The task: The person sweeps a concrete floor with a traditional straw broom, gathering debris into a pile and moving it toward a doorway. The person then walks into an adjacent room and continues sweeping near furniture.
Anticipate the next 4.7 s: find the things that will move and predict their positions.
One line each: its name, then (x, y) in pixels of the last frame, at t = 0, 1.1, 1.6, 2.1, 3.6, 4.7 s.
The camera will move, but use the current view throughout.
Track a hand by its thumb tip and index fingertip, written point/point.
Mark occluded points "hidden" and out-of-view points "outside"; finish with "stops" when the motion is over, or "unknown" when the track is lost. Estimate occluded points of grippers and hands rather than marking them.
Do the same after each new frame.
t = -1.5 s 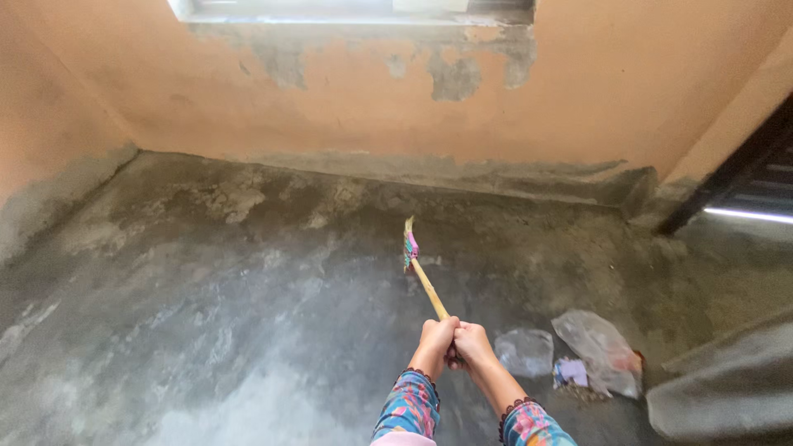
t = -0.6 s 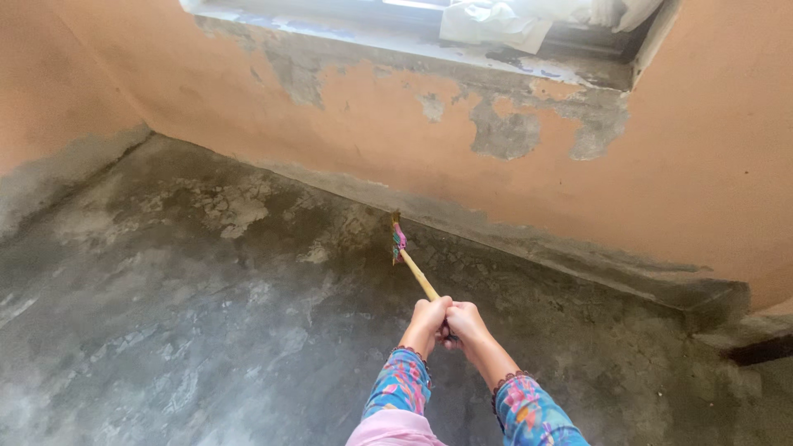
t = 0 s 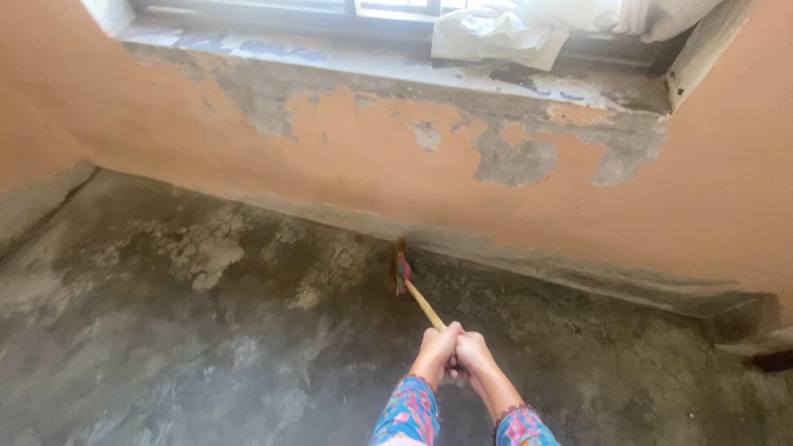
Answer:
straw broom with bamboo handle: (414, 292) (454, 309) (557, 328) (664, 378) outside outside
left hand: (460, 327)/(460, 344) (508, 354)/(501, 368) (623, 391)/(597, 401) outside outside outside
right hand: (452, 337)/(446, 348) (484, 355)/(481, 365) (580, 386)/(573, 391) outside outside outside

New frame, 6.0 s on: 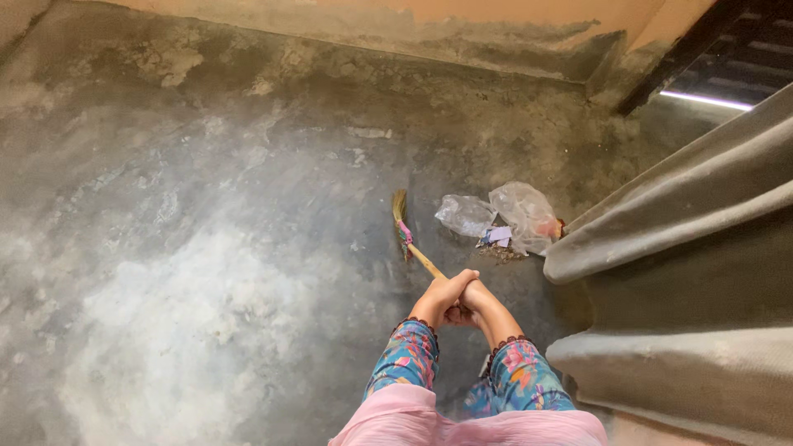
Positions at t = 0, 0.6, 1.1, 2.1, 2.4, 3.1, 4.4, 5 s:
straw broom with bamboo handle: (416, 253) (477, 234) (552, 221) (604, 192) (535, 157) (417, 158) (591, 162) (529, 89)
small clear plastic bag: (465, 214) (465, 214) (517, 204) (629, 212) stops
large clear plastic bag with orange contents: (527, 216) (527, 216) (552, 214) hidden hidden hidden hidden hidden
left hand: (473, 270)/(467, 294) (559, 256)/(548, 278) (640, 260)/(622, 278) (634, 232)/(611, 245) (581, 191)/(561, 210) (450, 180)/(458, 197) (600, 217)/(589, 218) (537, 146)/(524, 150)
right hand: (445, 284)/(444, 298) (520, 268)/(524, 278) (594, 264)/(592, 274) (593, 233)/(585, 237) (542, 198)/(535, 205) (464, 186)/(456, 195) (607, 215)/(600, 220) (542, 144)/(534, 151)

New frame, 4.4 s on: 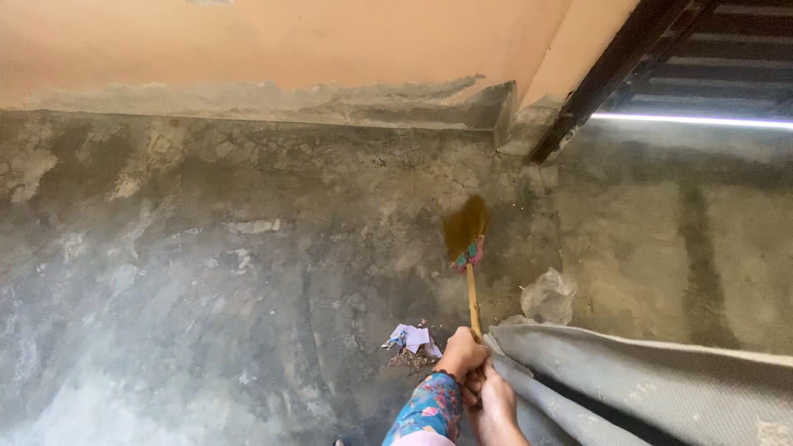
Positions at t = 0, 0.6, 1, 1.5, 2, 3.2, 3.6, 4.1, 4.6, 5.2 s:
straw broom with bamboo handle: (471, 278) (374, 210) (295, 175) (294, 165) (331, 163) (458, 166) (422, 159) (402, 120) (424, 140) (482, 209)
left hand: (486, 350)/(479, 345) (395, 280)/(387, 277) (337, 224)/(334, 231) (328, 199)/(326, 209) (365, 202)/(356, 209) (421, 211)/(420, 201) (364, 188)/(383, 178) (371, 163)/(377, 157) (416, 190)/(417, 190) (450, 257)/(452, 247)
right hand: (489, 356)/(478, 369) (385, 298)/(377, 309) (327, 227)/(321, 237) (323, 202)/(315, 211) (363, 204)/(358, 207) (416, 205)/(402, 198) (358, 182)/(345, 174) (365, 160)/(347, 161) (408, 185)/(400, 181) (442, 257)/(430, 251)

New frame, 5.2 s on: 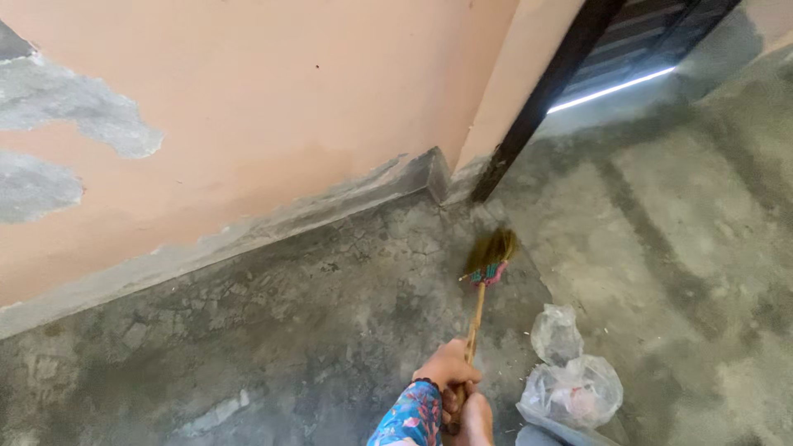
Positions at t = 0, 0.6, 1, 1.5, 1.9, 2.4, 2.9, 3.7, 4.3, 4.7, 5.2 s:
straw broom with bamboo handle: (480, 304) (374, 324) (331, 379) (395, 392) (484, 363) (586, 381) (473, 378) outside outside outside outside
left hand: (475, 375)/(468, 356) (408, 375)/(405, 375) (372, 410)/(372, 410) (438, 418)/(440, 421) (539, 406)/(524, 404) (617, 418)/(609, 417) (510, 414)/(507, 416) outside outside outside outside
right hand: (466, 378)/(452, 381) (409, 442)/outside outside outside outside outside outside outside outside outside outside

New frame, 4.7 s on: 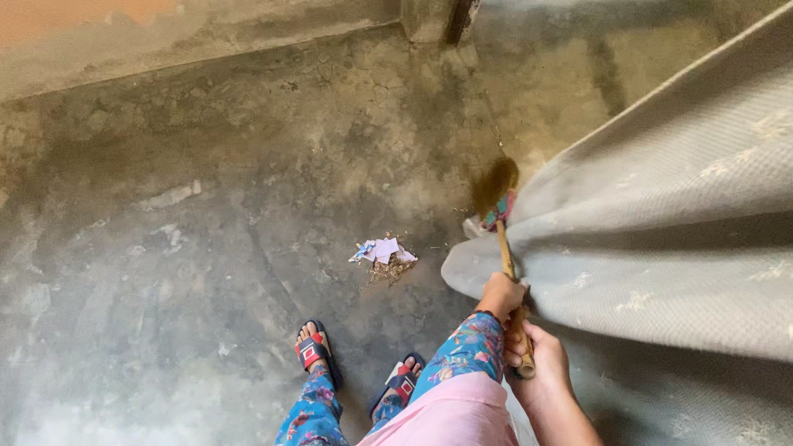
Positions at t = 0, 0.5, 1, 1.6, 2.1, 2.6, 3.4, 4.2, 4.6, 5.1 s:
straw broom with bamboo handle: (506, 251) (471, 247) (338, 302) (275, 412) (382, 371) (503, 322) (396, 330) (192, 381) (231, 294) (350, 195)
left hand: (526, 286)/(515, 292) (490, 286)/(481, 279) (384, 320)/(383, 325) (336, 400)/(346, 405) (443, 392)/(443, 391) (543, 364)/(541, 362) (440, 366)/(434, 359) (271, 369)/(274, 372) (295, 302)/(297, 306) (388, 227)/(382, 231)
right hand: (525, 318)/(517, 324) (493, 342)/(474, 345) (398, 408)/(385, 413) outside (474, 444)/outside (569, 402)/(563, 405) outside (271, 417)/(277, 424) (303, 323)/(298, 332) (388, 246)/(384, 256)

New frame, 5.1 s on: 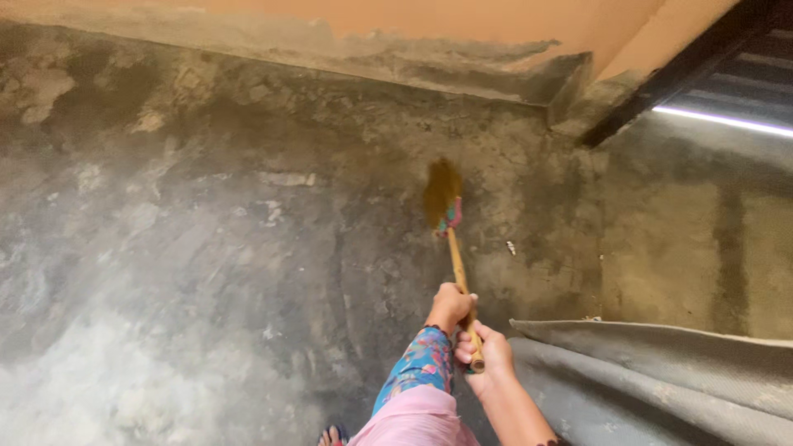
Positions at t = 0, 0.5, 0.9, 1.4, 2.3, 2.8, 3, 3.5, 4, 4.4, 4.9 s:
straw broom with bamboo handle: (455, 253) (470, 234) (363, 171) (243, 156) (403, 149) (493, 167) (486, 161) (329, 80) (233, 59) (299, 76) (392, 105)
left hand: (474, 296)/(465, 296) (480, 274)/(473, 269) (387, 204)/(388, 212) (290, 185)/(297, 193) (422, 187)/(415, 194) (507, 205)/(495, 208) (504, 192)/(499, 197) (354, 108)/(356, 119) (265, 90)/(269, 100) (327, 111)/(331, 118) (405, 144)/(405, 153)
right hand: (475, 319)/(469, 328) (478, 299)/(472, 304) (382, 241)/(376, 249) (285, 195)/(279, 203) (428, 194)/(417, 198) (510, 230)/(490, 231) (518, 246)/(494, 246) (371, 139)/(356, 146) (261, 80)/(252, 91) (319, 102)/(307, 107) (401, 140)/(396, 142)

